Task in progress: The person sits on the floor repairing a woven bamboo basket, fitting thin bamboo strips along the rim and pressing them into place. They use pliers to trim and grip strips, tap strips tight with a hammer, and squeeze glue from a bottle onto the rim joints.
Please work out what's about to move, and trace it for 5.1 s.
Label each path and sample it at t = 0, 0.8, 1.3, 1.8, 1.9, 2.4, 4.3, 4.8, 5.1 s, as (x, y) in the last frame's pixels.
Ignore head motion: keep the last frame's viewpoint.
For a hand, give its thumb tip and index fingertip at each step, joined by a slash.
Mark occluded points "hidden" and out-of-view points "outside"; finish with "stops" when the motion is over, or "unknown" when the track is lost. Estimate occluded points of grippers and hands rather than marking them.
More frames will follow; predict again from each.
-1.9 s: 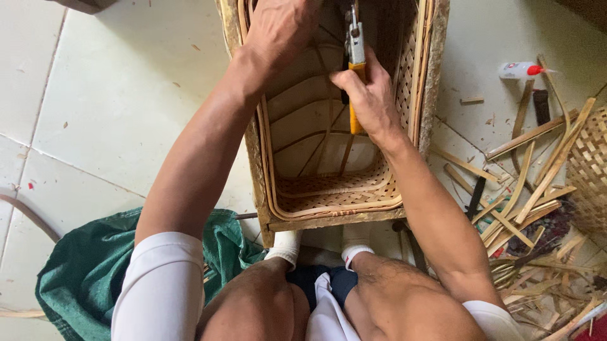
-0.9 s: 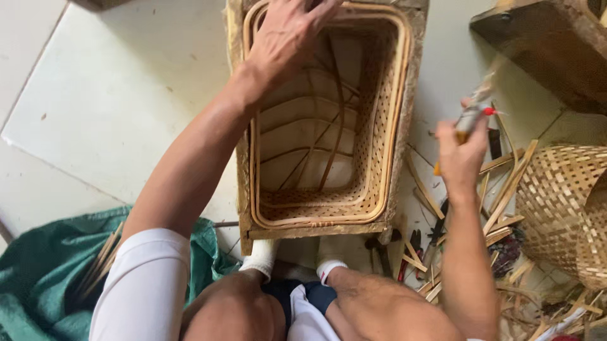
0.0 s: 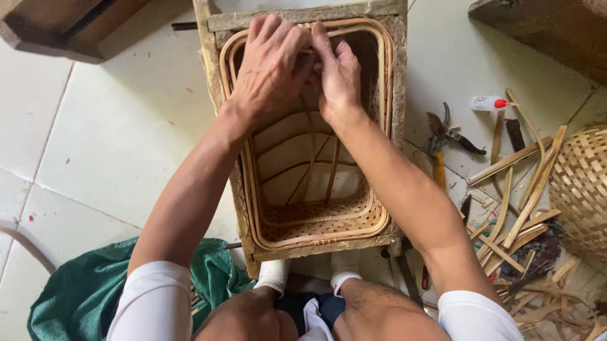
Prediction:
woven bamboo basket in wooden frame: (306, 133) (302, 133) (305, 133) (312, 113) (315, 129) (311, 156) (323, 161) (324, 165) (326, 173)
left hand: (308, 57)/(303, 45) (311, 70)/(308, 60) (314, 55)/(305, 59) unknown
right hand: (318, 31)/(317, 47) (318, 42)/(322, 43) (370, 53)/(407, 7) (376, 27)/outside (375, 35)/outside (375, 32)/(365, 33) (406, 234)/(410, 231) (306, 268)/(305, 257) (301, 273)/(299, 266)

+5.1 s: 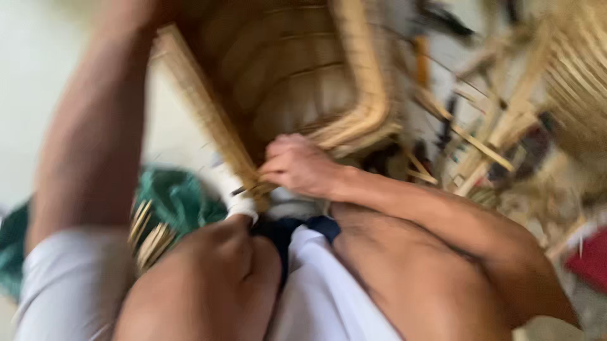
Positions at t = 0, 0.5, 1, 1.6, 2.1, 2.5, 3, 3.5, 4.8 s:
woven bamboo basket in wooden frame: (280, 52) (275, 56) (260, 38) (236, 29) (251, 40) (261, 48) hidden hidden (259, 23)
dark-handled hammer: (383, 173) (381, 176) (460, 172) (433, 101) (329, 145) (394, 153) (390, 168) (416, 175) outside
right hand: (267, 175)/(264, 169) (378, 189)/(392, 175) (444, 183)/(449, 171) (404, 112)/(409, 95) (314, 152)/(305, 133) (371, 154)/(368, 131) (386, 173)/(385, 150) (419, 173)/(414, 174) outside

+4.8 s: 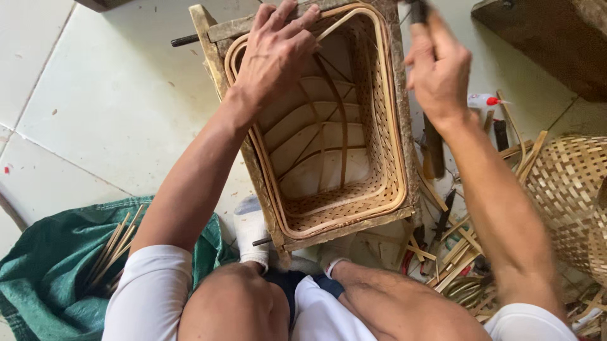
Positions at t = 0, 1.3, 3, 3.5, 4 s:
woven bamboo basket in wooden frame: (318, 123) (311, 129) (308, 131) (309, 130) (297, 124)
dark-handled hammer: (425, 66) (397, 110) stops
left hand: (314, 43)/(308, 42) (298, 55)/(297, 49) unknown
right hand: (418, 33)/(414, 10) (246, 152)/(241, 142) (383, 110)/(358, 88) (358, 98)/(332, 89) (504, 171)/(504, 168)

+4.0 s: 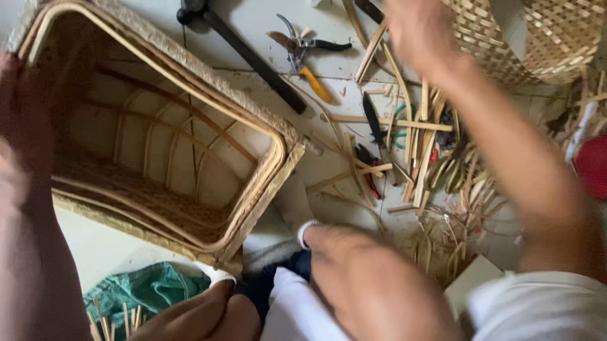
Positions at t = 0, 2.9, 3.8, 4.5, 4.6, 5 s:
woven bamboo basket in wooden frame: (152, 128) (151, 130) (155, 123) (134, 153) (141, 150) (141, 153)
left hand: (27, 73)/(27, 56) (55, 81)/(65, 56) (63, 85)/(31, 65) (28, 176)/outside (19, 175)/outside (12, 180)/outside
right hand: (370, 32)/(372, 28) (192, 32)/(174, 16) (296, 155)/(297, 93) (300, 103)/(292, 73) (330, 84)/(330, 56) (349, 162)/(351, 157)

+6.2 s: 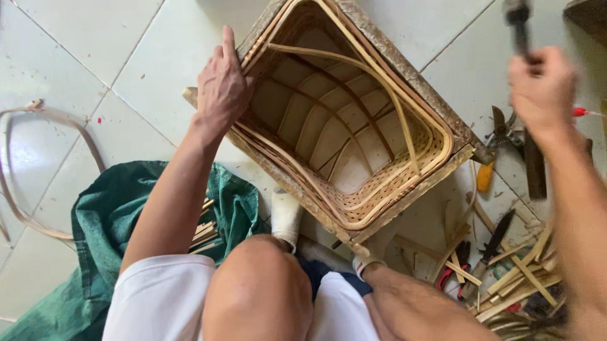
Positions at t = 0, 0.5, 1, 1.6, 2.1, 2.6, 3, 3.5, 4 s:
woven bamboo basket in wooden frame: (337, 118) (345, 125) (348, 124) (347, 118) (343, 109) (350, 127) (349, 126) (347, 125) (342, 126)
dark-handled hammer: (526, 81) (304, 171) (264, 158) (281, 95) (318, 159) (284, 167) (256, 165) (280, 154) (352, 102)
left hand: (248, 78)/(220, 30) (253, 94)/(235, 76) (250, 90)/(235, 77) (256, 80)/(223, 39) (263, 92)/(244, 76) (251, 98)/(236, 76) (249, 95)/(236, 78) (256, 88)/(238, 70) (265, 80)/(249, 66)
right hand: (515, 62)/(521, 60) (320, 132)/(292, 138) (282, 114)/(260, 123) (268, 93)/(280, 89) (336, 123)/(307, 132) (312, 133)/(286, 135) (285, 127)/(259, 130) (298, 117)/(274, 127) (318, 24)/(325, 28)

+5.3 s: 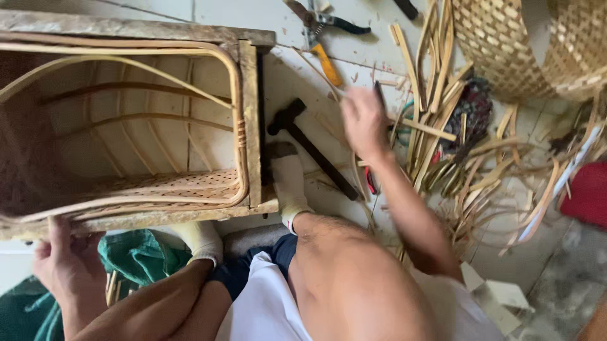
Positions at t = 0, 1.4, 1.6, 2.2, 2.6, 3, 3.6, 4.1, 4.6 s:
woven bamboo basket in wooden frame: (109, 125) (135, 108) (126, 113) (111, 96) (97, 95) (83, 105) (92, 109) (124, 113) (120, 119)
red-handled pliers: (371, 177) (377, 152) (392, 150) outside outside outside outside (184, 186) (160, 131)
left hand: (58, 226)/(71, 230) (54, 199)/(74, 210) (50, 202)/(66, 217) (67, 189)/(79, 204) (65, 181)/(82, 199) (59, 182)/(76, 203) (51, 194)/(64, 219) (236, 54)/(227, 12) (227, 41)/(229, 18)
right hand: (348, 106)/(349, 95) (383, 154)/(389, 149) (400, 134)/(400, 126) (128, 162)/(123, 152) (71, 171)/(91, 154) (64, 176)/(78, 152) (150, 153)/(156, 138) (261, 174)/(246, 155) (218, 140)/(207, 124)

